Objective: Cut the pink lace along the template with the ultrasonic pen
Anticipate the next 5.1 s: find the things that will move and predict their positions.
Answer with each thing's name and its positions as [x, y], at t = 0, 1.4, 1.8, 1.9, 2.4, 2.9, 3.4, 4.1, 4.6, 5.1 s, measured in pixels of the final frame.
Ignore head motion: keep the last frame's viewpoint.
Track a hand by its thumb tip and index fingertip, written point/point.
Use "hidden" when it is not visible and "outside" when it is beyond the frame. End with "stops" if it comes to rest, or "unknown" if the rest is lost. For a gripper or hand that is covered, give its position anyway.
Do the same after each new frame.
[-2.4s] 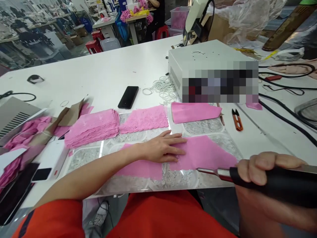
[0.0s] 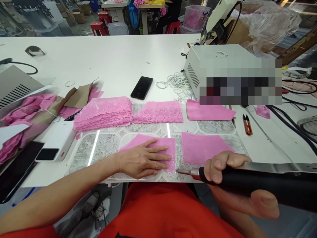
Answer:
black ultrasonic cutting pen: [265, 182] [203, 161] [146, 159] [140, 159] [122, 159] [122, 159] [127, 151] [170, 121] [167, 122] [160, 127]
left hand: [157, 174]/[169, 170] [118, 154]/[133, 156] [110, 155]/[129, 151] [110, 154]/[130, 151] [112, 154]/[129, 151] [112, 154]/[128, 151] [100, 160]/[117, 159] [107, 162]/[122, 157] [112, 161]/[126, 156] [112, 162]/[125, 157]
right hand: [266, 193]/[233, 165] [204, 156]/[202, 137] [137, 161]/[138, 143] [131, 163]/[133, 144] [109, 160]/[112, 149] [108, 159]/[111, 153] [115, 149]/[115, 141] [152, 120]/[155, 117] [146, 122]/[150, 119] [141, 127]/[144, 123]

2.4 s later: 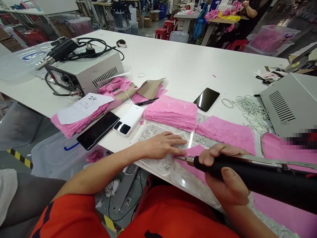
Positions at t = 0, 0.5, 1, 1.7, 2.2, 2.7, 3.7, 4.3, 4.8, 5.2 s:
black ultrasonic cutting pen: [263, 177] [260, 176] [259, 168] outside [313, 157] [305, 160] [314, 158] outside outside outside
left hand: [168, 149]/[186, 154] [168, 148]/[185, 154] [160, 149]/[174, 156] [170, 156]/[186, 158] [175, 157]/[189, 159] [174, 158]/[188, 160] [172, 158]/[187, 160] [188, 162]/[199, 159] [186, 160]/[198, 158] [186, 159]/[201, 159]
right hand: [223, 166]/[223, 154] [216, 162]/[219, 158] [221, 154]/[224, 147] [273, 143]/[277, 141] [256, 141]/[262, 139] [251, 144]/[257, 141] [261, 143]/[265, 141] [290, 156]/[292, 154] outside outside

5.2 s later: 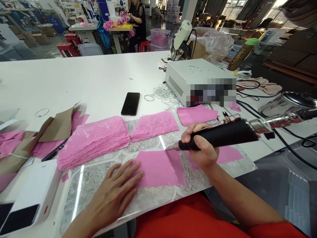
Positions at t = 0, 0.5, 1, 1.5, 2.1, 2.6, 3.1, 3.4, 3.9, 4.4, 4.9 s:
black ultrasonic cutting pen: [222, 135] [250, 139] [257, 137] [254, 138] [261, 142] [260, 147] [271, 161] [279, 164] [262, 126] [251, 124] [254, 125]
left hand: [133, 185]/[145, 173] [168, 170]/[172, 162] [177, 168]/[182, 159] [177, 167]/[182, 159] [180, 172]/[182, 157] [180, 173]/[183, 156] [183, 179]/[182, 157] [183, 178]/[183, 157] [194, 167]/[192, 153] [193, 167]/[191, 153] [191, 164]/[190, 153]
right hand: [197, 136]/[197, 133] [222, 139]/[222, 133] [228, 137]/[226, 132] [226, 137]/[223, 132] [231, 142]/[228, 137] [231, 148]/[227, 144] [246, 165]/[238, 158] [244, 168]/[237, 163] [235, 126]/[234, 122] [223, 125]/[224, 121] [228, 126]/[228, 123]

